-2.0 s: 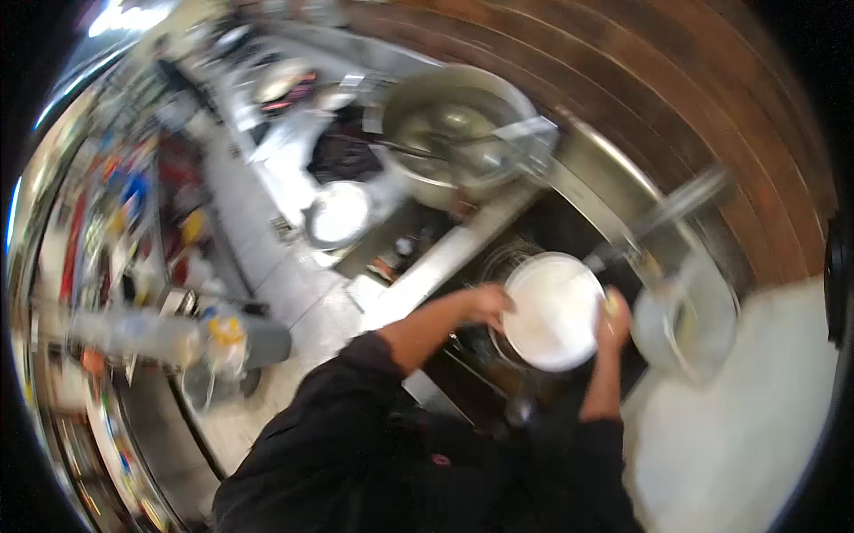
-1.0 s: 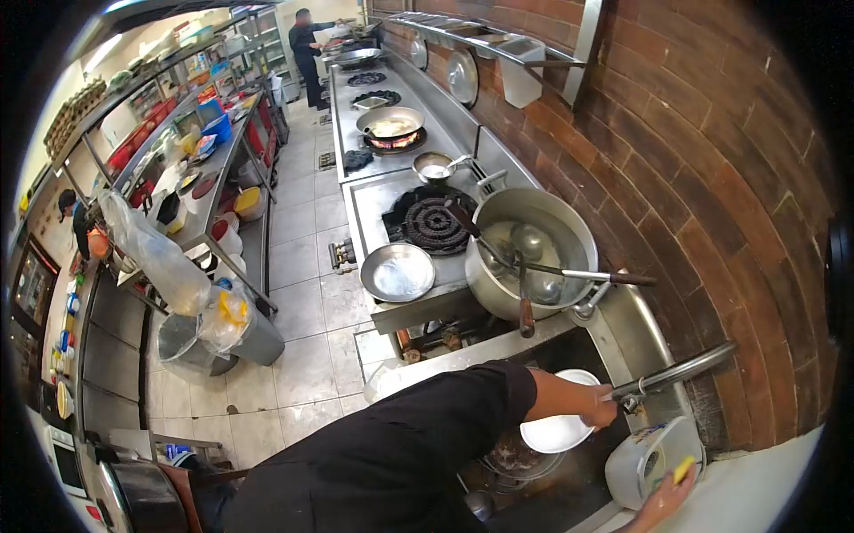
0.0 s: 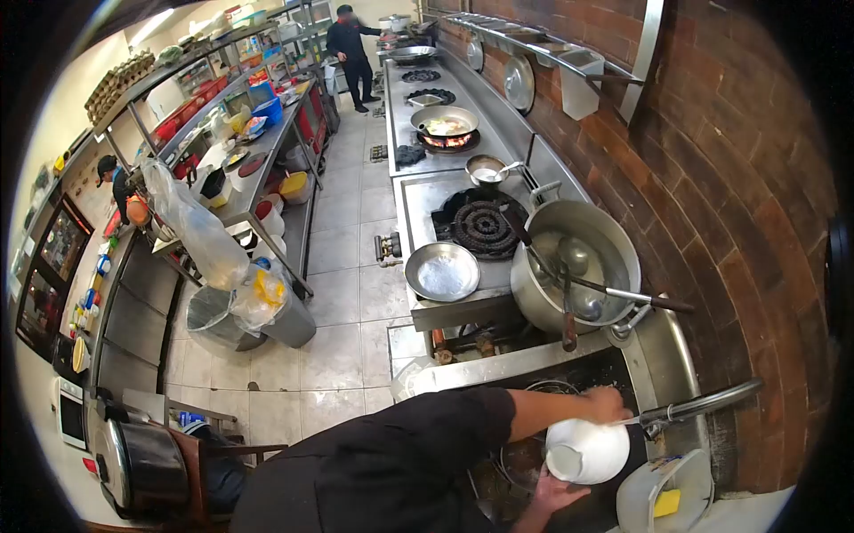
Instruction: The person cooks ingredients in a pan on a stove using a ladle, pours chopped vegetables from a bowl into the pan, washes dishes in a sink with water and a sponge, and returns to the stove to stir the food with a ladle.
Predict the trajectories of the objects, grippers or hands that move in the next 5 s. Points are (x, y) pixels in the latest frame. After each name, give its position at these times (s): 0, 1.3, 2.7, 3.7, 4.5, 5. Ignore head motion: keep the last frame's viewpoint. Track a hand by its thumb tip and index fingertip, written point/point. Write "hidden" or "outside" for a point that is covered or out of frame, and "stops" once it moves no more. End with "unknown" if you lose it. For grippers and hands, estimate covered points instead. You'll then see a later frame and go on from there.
white bowl: (588, 449) (556, 471) (536, 406) (257, 276) (252, 149) (232, 159)
left hand: (625, 418)/(607, 416) (589, 460)/(600, 438) (490, 403)/(530, 389) (234, 288)/(237, 277) (244, 159)/(245, 160) (233, 165)/(235, 167)
right hand: (589, 483)/(583, 457) (590, 490)/(598, 468) (669, 423)/(663, 420) (332, 286)/(344, 279) (314, 147)/(318, 148) (343, 121)/(347, 123)

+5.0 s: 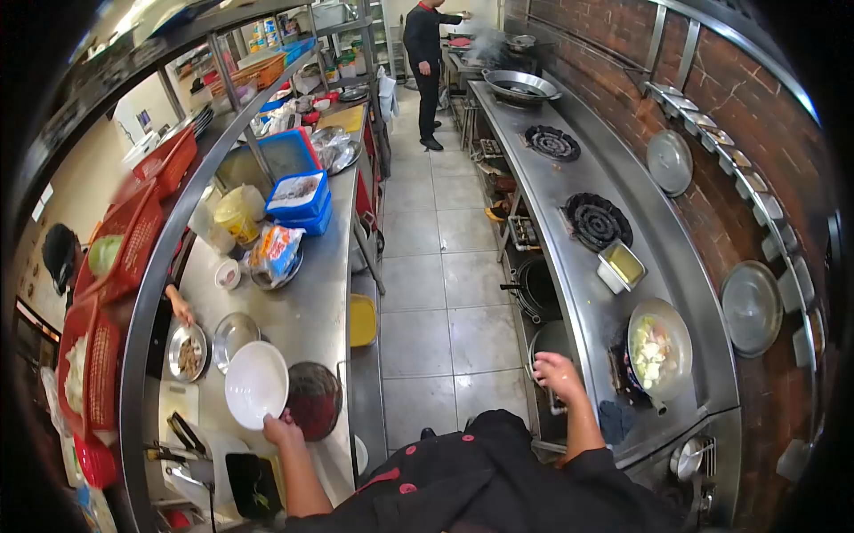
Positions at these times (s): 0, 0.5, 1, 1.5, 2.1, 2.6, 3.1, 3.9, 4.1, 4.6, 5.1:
white bowl: (256, 385) (232, 388) hidden hidden hidden hidden hidden hidden hidden (231, 387) (231, 387)
rectangular steel container: (621, 266) (620, 266) (617, 266) (604, 232) (627, 258) (750, 388) hidden hidden hidden (811, 400) (811, 400)
left hand: (267, 411)/(271, 405) (266, 391)/(272, 395) (380, 273)/(376, 279) (413, 227)/(410, 236) (408, 257)/(405, 258) (442, 298)/(434, 307) (447, 320)/(443, 318) (448, 409)/(450, 398) (466, 415)/(467, 407) (449, 408)/(441, 411) (424, 382)/(423, 387)
right hand: (539, 363)/(537, 357) (609, 267)/(600, 278) (613, 270)/(613, 273) (605, 236)/(603, 239) (639, 263)/(636, 267) (780, 406)/(775, 409) unknown

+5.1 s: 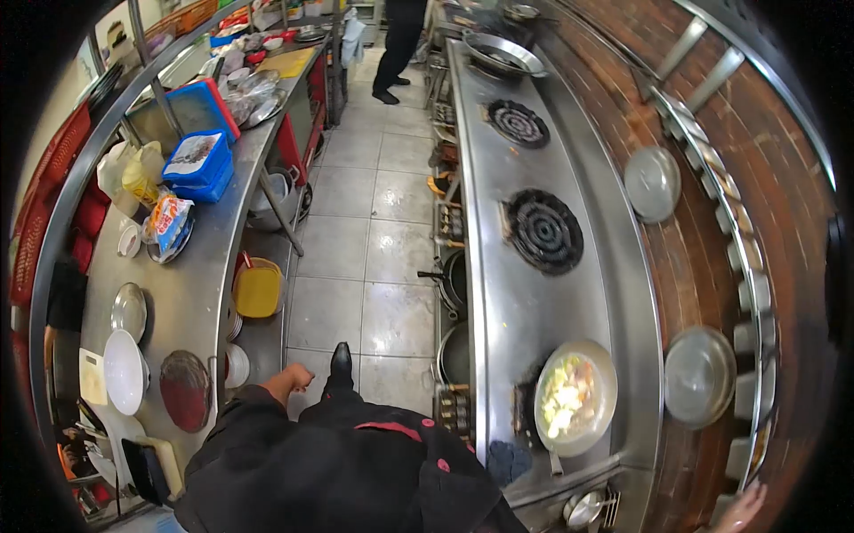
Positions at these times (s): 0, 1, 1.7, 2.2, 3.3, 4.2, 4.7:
left hand: (308, 380)/(308, 384) (323, 208)/(325, 211) (358, 92)/(356, 97) (362, 61)/(360, 64) (399, 27)/(400, 33) (380, 32)/(388, 40) (380, 30)/(390, 38)
right hand: (757, 484)/(765, 483) (412, 160)/(420, 163) (410, 87)/(418, 92) (425, 78)/(425, 84) (409, 25)/(423, 33) (390, 37)/(403, 45) (373, 44)/(390, 52)

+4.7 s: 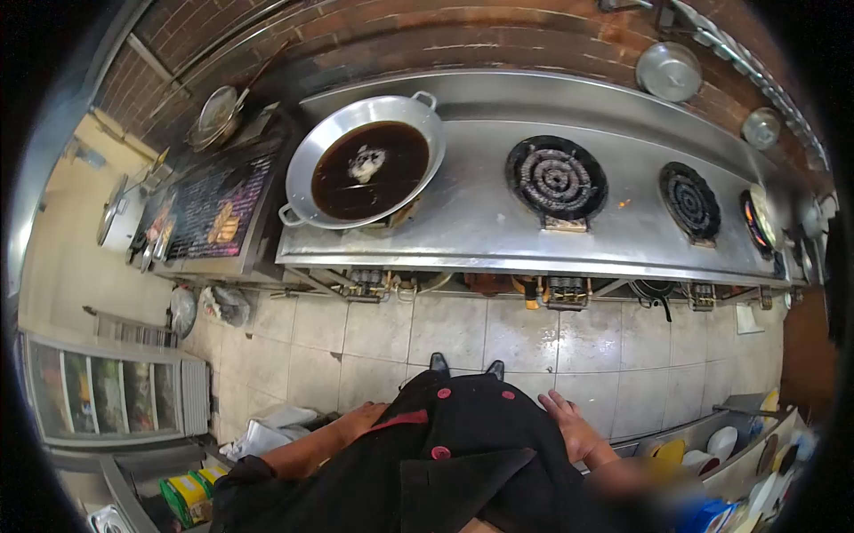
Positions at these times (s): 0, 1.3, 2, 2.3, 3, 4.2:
left hand: (386, 437)/(398, 409) (334, 400)/(350, 389) (414, 405)/(432, 386) (453, 368)/(464, 364) (676, 323)/(673, 324) (776, 341)/(773, 343)
right hand: (544, 453)/(540, 410) (451, 485)/(457, 436) (549, 406)/(561, 402) (614, 420)/(610, 429) (612, 469)/(604, 472) (766, 384)/(762, 384)

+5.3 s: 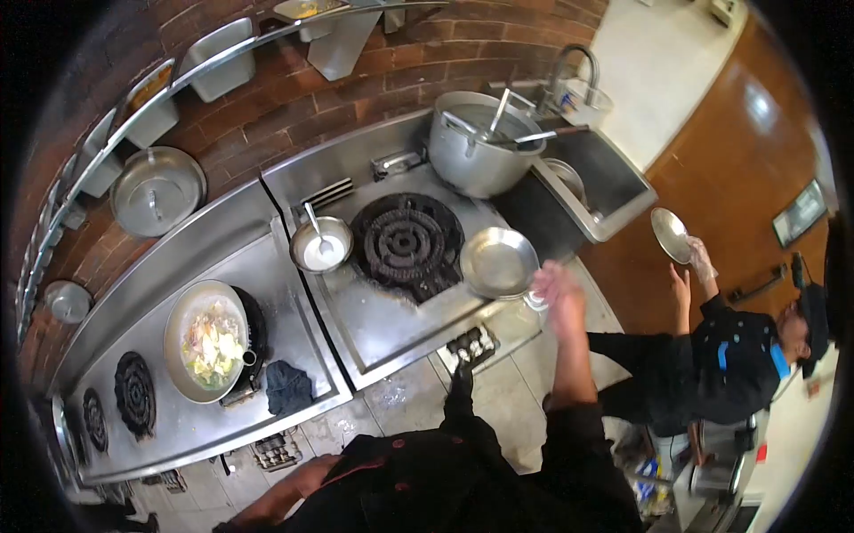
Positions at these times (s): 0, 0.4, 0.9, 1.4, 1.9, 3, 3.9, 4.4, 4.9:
long steel ladle with wooden handle: (523, 139) (529, 131) (520, 144) hidden hidden (210, 519) (178, 513) (147, 461) (211, 352)
left hand: (351, 485)/(356, 468) (448, 483)/(430, 467) (512, 486)/(482, 463) (505, 501)/(466, 478) unknown
right hand: (559, 267)/(547, 266) (550, 126)/(550, 121) (552, 154)/(558, 156) (527, 219)/(528, 212) unknown

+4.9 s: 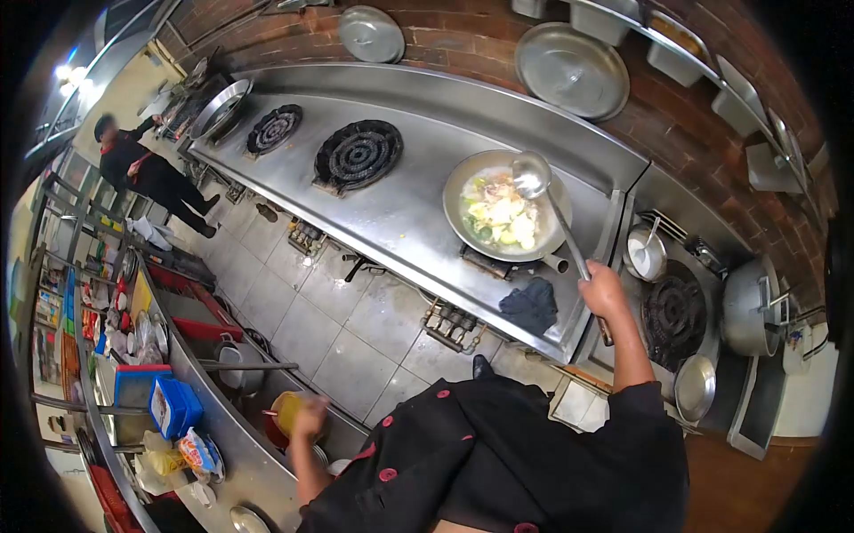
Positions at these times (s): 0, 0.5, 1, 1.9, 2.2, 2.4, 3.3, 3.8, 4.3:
long steel ladle with wooden handle: (568, 240) (558, 251) (574, 211) (563, 254) (568, 249) (569, 249) (571, 255) (564, 221) (528, 229)
left hand: (324, 410)/(324, 411) (387, 442)/(387, 446) (390, 427)/(388, 426) (397, 286)/(389, 275) (487, 213)/(487, 206) (495, 212)/(495, 206) (493, 216)/(495, 209) (401, 244)/(395, 236) (389, 357)/(385, 354)
right hand: (586, 278)/(588, 263) (584, 293)/(576, 280) (599, 267)/(603, 245) (595, 290)/(585, 283) (602, 289)/(590, 280) (606, 294)/(594, 284) (597, 305)/(591, 292) (583, 266)/(587, 245) (554, 270)/(548, 261)

